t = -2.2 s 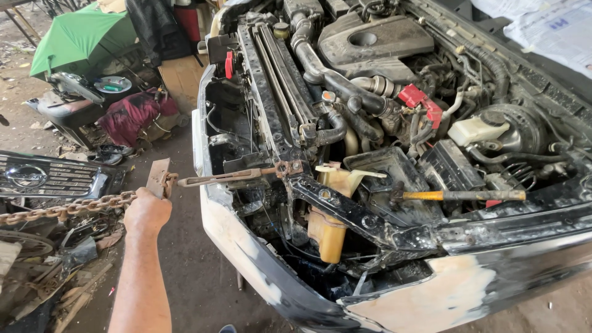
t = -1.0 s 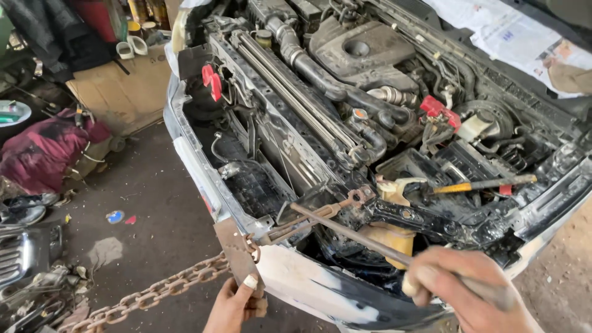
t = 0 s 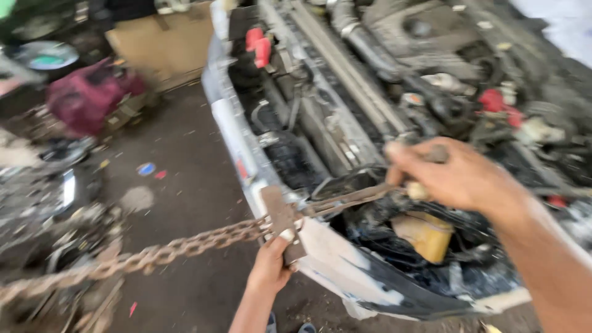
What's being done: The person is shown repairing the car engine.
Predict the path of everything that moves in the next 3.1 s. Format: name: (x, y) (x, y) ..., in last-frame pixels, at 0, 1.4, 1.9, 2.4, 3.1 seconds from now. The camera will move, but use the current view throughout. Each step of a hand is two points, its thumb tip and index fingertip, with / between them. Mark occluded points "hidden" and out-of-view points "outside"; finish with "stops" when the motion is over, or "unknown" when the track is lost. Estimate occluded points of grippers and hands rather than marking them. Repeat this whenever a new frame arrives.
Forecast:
long steel rod: (416, 168) (371, 268) (345, 243) (359, 217) (399, 141)
rusty turnbuckle: (350, 199) (341, 204) (333, 207) (341, 207) (360, 208)
rusty metal plate: (283, 225) (278, 226) (275, 228) (279, 227) (282, 239)
rusty chain: (134, 262) (209, 239) (221, 236) (205, 237) (170, 257)
left hand: (289, 228)/(297, 227) (289, 233)/(287, 239) (285, 231)/(284, 241) (291, 233)/(291, 239) (292, 244)/(291, 248)
right hand: (396, 146)/(400, 178) outside/(398, 319) (350, 289)/(350, 296) unknown

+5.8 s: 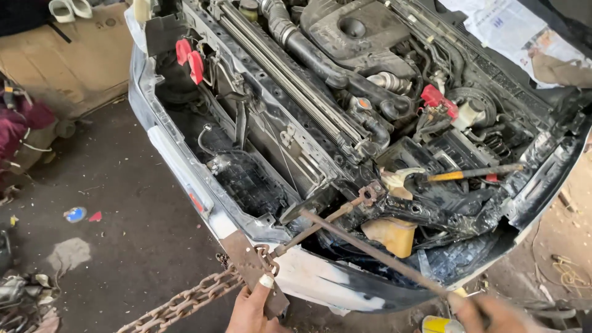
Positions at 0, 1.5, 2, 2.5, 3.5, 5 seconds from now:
long steel rod: (388, 261) (307, 154) (328, 230) (339, 268) (366, 211) (297, 168)
rusty turnbuckle: (322, 223) (311, 211) (301, 195) (321, 219) (312, 230) (328, 231)
rusty chain: (180, 303) hidden (116, 327) (151, 311) (177, 308) (109, 317)
right hand: (456, 300)/(465, 307) (299, 100)/(312, 96) (345, 154)/(367, 152) (375, 315)/(360, 318) (426, 215)/(460, 223) (278, 113)/(282, 107)

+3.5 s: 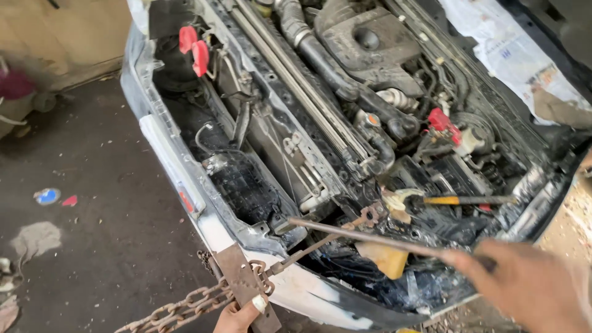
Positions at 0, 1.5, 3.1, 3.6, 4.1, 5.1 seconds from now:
long steel rod: (388, 242) (321, 186) hidden hidden (314, 259) (328, 165)
rusty turnbuckle: (319, 244) (336, 247) hidden hidden (313, 246) (315, 242)
rusty metal plate: (247, 290) (253, 286) (243, 290) (242, 283) (241, 276) (258, 284)
rusty chain: (176, 313) (109, 325) (181, 310) (182, 305) (172, 322) (172, 322)
left hand: (256, 294)/(256, 292) (264, 292)/(268, 288) (250, 285)/(257, 289) (247, 308)/(246, 310) (319, 219)/(304, 220) (257, 229)/(231, 231)
right hand: (455, 260)/(488, 272) (308, 126)/(312, 120) unknown

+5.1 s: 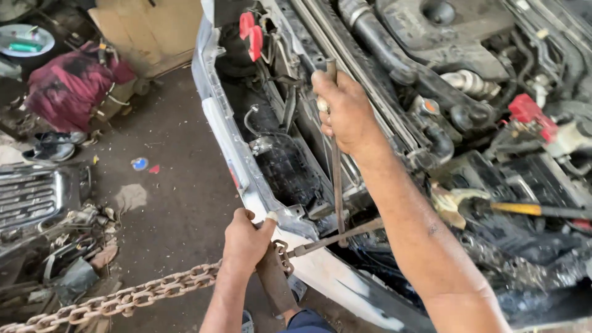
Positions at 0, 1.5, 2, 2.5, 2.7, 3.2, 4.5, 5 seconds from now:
long steel rod: (336, 157) (332, 282) (342, 244) (342, 233) (330, 230) (323, 244) (330, 161) (377, 221)
rusty turnbuckle: (338, 238) (335, 234) (351, 236) (358, 247) (354, 251) (350, 260) (339, 242) (364, 279)
rusty metal plate: (273, 273) (270, 280) (278, 281) (274, 289) (272, 294) (275, 301) (272, 281) (270, 284)
left hand: (273, 219)/(251, 219) (271, 223)/(257, 229) (279, 225)/(265, 234) (275, 232)/(263, 245) (274, 235)/(263, 247) (307, 225)/(281, 222) (279, 222)/(260, 227) (274, 221)/(265, 224)
right hand: (314, 77)/(315, 90) (342, 318)/(344, 319) (329, 287)/(331, 282) (346, 251)/(374, 249) (332, 244)/(355, 235) (320, 257)/(339, 259) (306, 92)/(305, 103) (375, 149)/(373, 166)

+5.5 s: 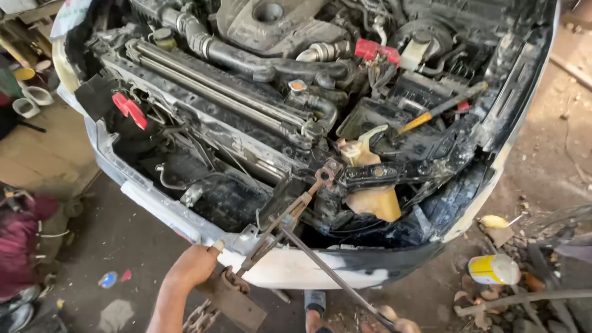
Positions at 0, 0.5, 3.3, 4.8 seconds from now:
long steel rod: (276, 243) (298, 265) (269, 255) (371, 268)
rusty turnbuckle: (269, 226) (283, 221) (267, 232) (279, 230)
rusty metal plate: (231, 301) (224, 294) (205, 294) (228, 299)
left hand: (218, 246)/(213, 251) (226, 241)/(215, 261) (242, 220)/(231, 224) (221, 248)/(221, 264)

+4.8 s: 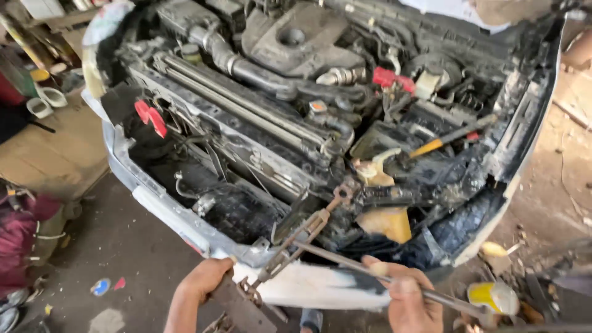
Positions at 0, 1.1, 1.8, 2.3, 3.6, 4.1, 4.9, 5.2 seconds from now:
long steel rod: (388, 279) hidden (236, 238) (244, 228) (309, 291) (316, 310) outside hidden
rusty turnbuckle: (298, 240) (296, 246) (305, 228) (297, 242) (308, 253) (310, 259) (310, 252) (311, 243)
rusty metal plate: (242, 310) (229, 304) (222, 291) (222, 291) (240, 320) (251, 329) outside (242, 330)
left hand: (235, 259)/(234, 276) (232, 268)/(230, 286) (204, 235)/(198, 224) (190, 195)/(198, 193) (246, 271)/(242, 299) (243, 272)/(243, 281) (250, 271)/(242, 271) (238, 271)/(232, 279)
right hand: (391, 303)/(378, 295) (253, 309)/(249, 314) (199, 211)/(190, 227) (277, 302)/(283, 305) (334, 320)/(321, 321) outside outside (289, 299)/(274, 272)

